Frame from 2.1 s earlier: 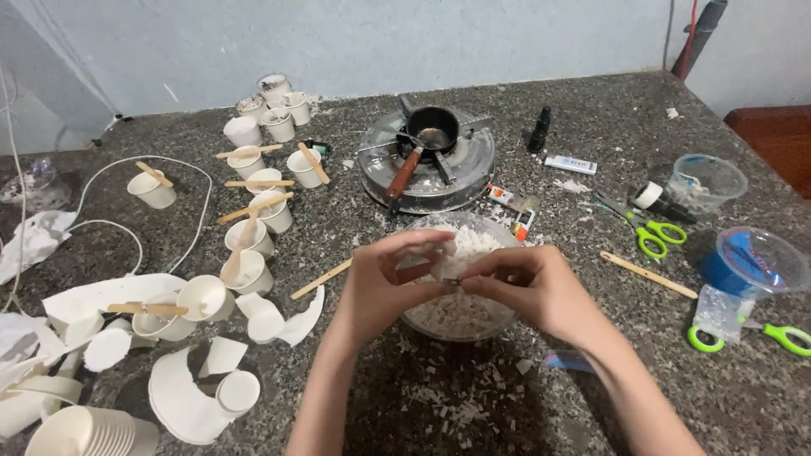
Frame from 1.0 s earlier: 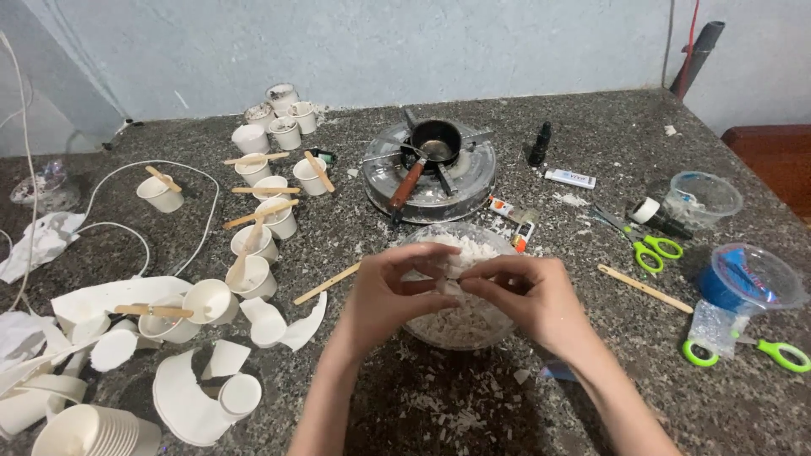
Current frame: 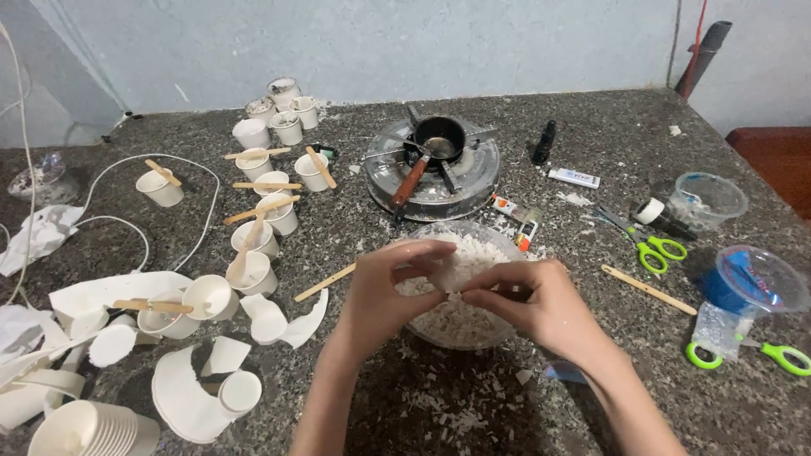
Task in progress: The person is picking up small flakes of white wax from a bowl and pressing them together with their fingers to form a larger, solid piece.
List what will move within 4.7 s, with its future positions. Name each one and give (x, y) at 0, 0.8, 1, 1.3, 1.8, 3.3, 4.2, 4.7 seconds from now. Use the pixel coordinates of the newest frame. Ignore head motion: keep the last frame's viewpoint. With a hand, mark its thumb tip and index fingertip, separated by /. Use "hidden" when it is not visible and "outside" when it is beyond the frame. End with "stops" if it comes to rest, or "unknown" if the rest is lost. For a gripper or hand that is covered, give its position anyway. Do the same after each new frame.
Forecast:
white wax piece: (445, 275) (454, 277) (449, 276) (452, 280) (450, 278) (445, 258) (456, 274) (448, 272)
left hand: (457, 294)/(452, 244) (463, 301)/(463, 251) (456, 301)/(458, 248) (461, 305)/(462, 251) (446, 303)/(456, 251) (448, 288)/(450, 239) (455, 308)/(454, 261) (445, 305)/(448, 261)

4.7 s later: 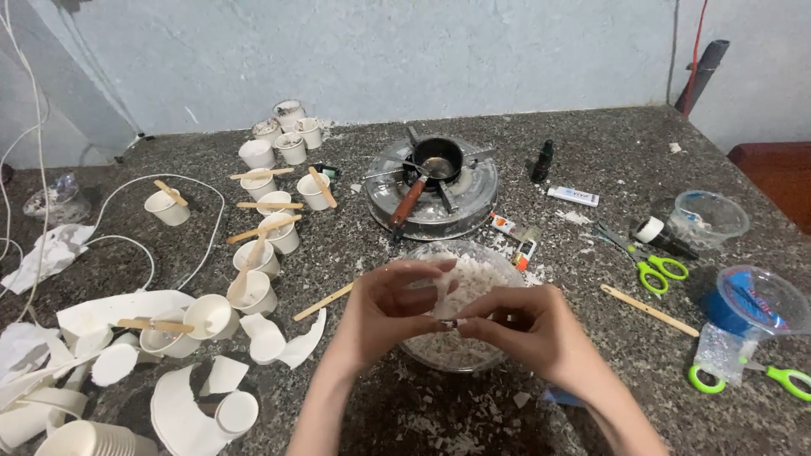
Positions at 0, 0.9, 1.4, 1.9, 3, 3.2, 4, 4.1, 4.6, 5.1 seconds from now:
white wax piece: (444, 294) (441, 294) (445, 296) (447, 294) (446, 300) (447, 299) (437, 287) (432, 276) (435, 288) (428, 297)
small dark metal blade: (452, 323) (451, 319) (456, 323) (455, 313) (452, 317) (455, 307) (468, 294) (464, 288) (450, 307) (443, 316)
left hand: (440, 327)/(443, 283) (443, 330)/(443, 283) (444, 327)/(443, 282) (447, 328)/(448, 280) (448, 333)/(449, 290) (449, 332)/(449, 285) (441, 312)/(441, 267) (439, 301)/(436, 258) (447, 310)/(446, 262) (447, 327)/(450, 277)
right hand: (458, 327)/(452, 329) (458, 323)/(455, 320) (460, 329)/(455, 329) (463, 320)/(455, 318) (460, 324)/(453, 325) (459, 317)/(455, 311) (469, 305)/(463, 300) (478, 297)/(464, 281) (459, 318)/(450, 311) (454, 325)/(449, 312)

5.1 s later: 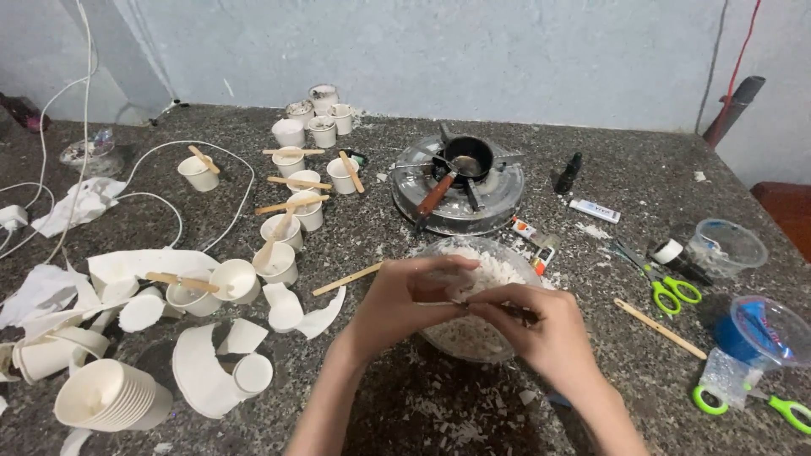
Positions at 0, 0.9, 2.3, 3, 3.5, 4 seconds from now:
white wax piece: (452, 284) (458, 287) (467, 287) (459, 274) (481, 284) (466, 278)
small dark metal blade: (463, 304) (468, 299) (476, 293) (504, 272) (506, 278) (528, 271)
left hand: (468, 314)/(476, 267) (470, 319)/(479, 273) (475, 310)/(481, 276) (466, 289)/(467, 265) (476, 301)/(484, 279) (469, 309)/(473, 260)
right hand: (473, 314)/(469, 302) (481, 307)/(472, 300) (485, 307)/(470, 300) (512, 279)/(502, 277) (489, 292)/(485, 305) (502, 281)/(500, 288)

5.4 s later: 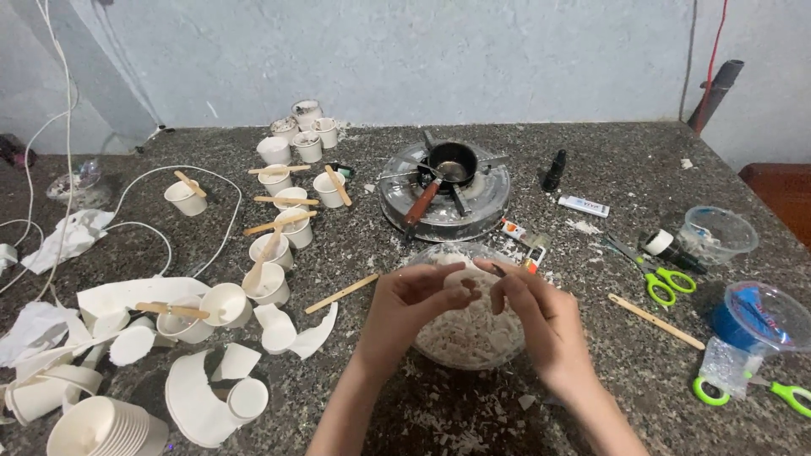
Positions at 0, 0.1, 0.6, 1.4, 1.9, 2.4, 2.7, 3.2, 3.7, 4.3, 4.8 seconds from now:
small dark metal blade: (497, 270) (495, 272) (488, 282) (488, 280) (479, 285) (473, 291) (471, 297) (490, 272) (480, 282) stops
left hand: (468, 295)/(473, 269) (459, 289)/(465, 263) (463, 292)/(465, 273) (465, 296)/(464, 284) (466, 301)/(461, 289) (460, 300)/(458, 291) (462, 302)/(459, 292) (459, 295)/(456, 267) (470, 304)/(462, 272) (469, 292)/(463, 267) (472, 295)/(460, 247)
right hand: (509, 281)/(475, 278) (506, 281)/(473, 263) (498, 292)/(485, 290) (498, 293)/(494, 303) (485, 300)/(488, 316) (480, 302)/(486, 319) (481, 310)/(484, 325) (502, 288)/(493, 296) (488, 292)/(486, 307) (492, 284)/(488, 298) (488, 287)/(484, 305)

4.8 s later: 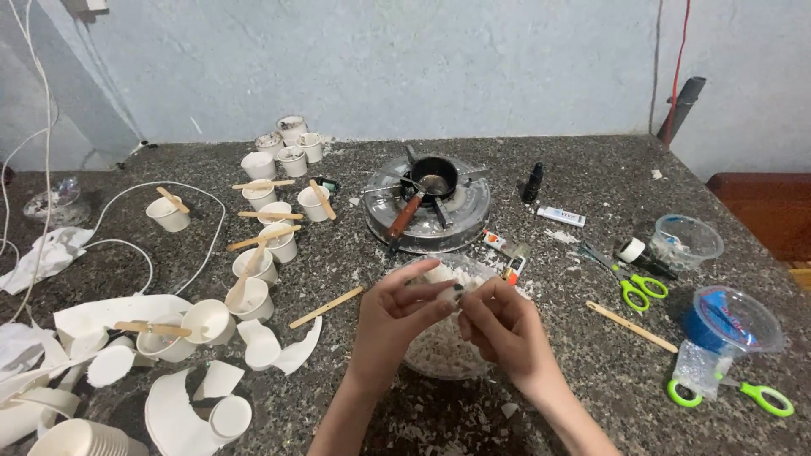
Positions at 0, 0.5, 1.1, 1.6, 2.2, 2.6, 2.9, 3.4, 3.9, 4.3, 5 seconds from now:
left hand: (452, 307)/(440, 260) (451, 312)/(437, 258) (447, 297)/(428, 245) (452, 305)/(438, 253) (450, 307)/(433, 254) (449, 306)/(432, 252) stops
right hand: (468, 298)/(464, 316) (460, 307)/(463, 329) (474, 297)/(464, 311) (475, 295)/(462, 311) (459, 311)/(460, 342) (469, 301)/(463, 326) (460, 313)/(463, 343) (463, 304)/(458, 331) (469, 307)/(462, 327) (461, 309)/(462, 341) (462, 310)/(468, 345)

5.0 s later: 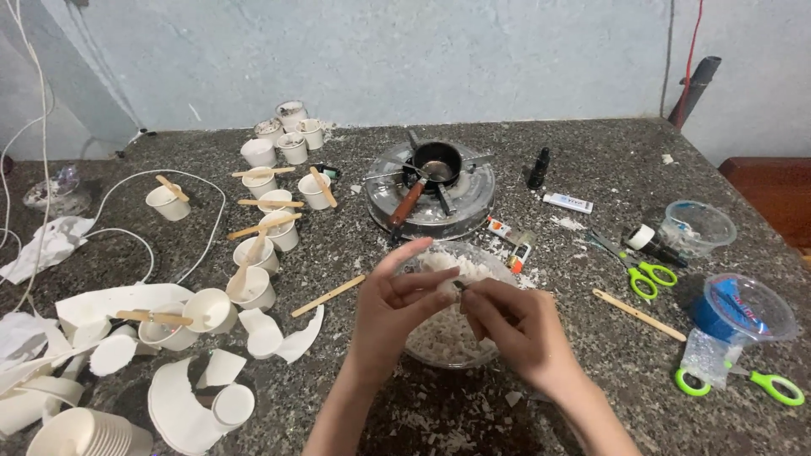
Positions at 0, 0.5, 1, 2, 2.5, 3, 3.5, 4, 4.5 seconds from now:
white wax piece: (450, 288) (440, 274) (440, 277) (445, 284) stops
small dark metal blade: (460, 286) (464, 278) (454, 291) (451, 292) (462, 291) (451, 299) (451, 294) (452, 301) (456, 303)
left hand: (453, 298)/(430, 238) (437, 276)/(429, 240) (439, 289)/(430, 251) (446, 302)/(433, 256) (445, 298)/(433, 251) (440, 298)/(428, 253) (443, 303)/(431, 258) (440, 300)/(424, 247) (440, 300)/(426, 246)
right hand: (466, 299)/(472, 334) (473, 295)/(460, 295) (464, 304)/(460, 293) (462, 303)/(458, 297) (468, 303)/(461, 300) stops

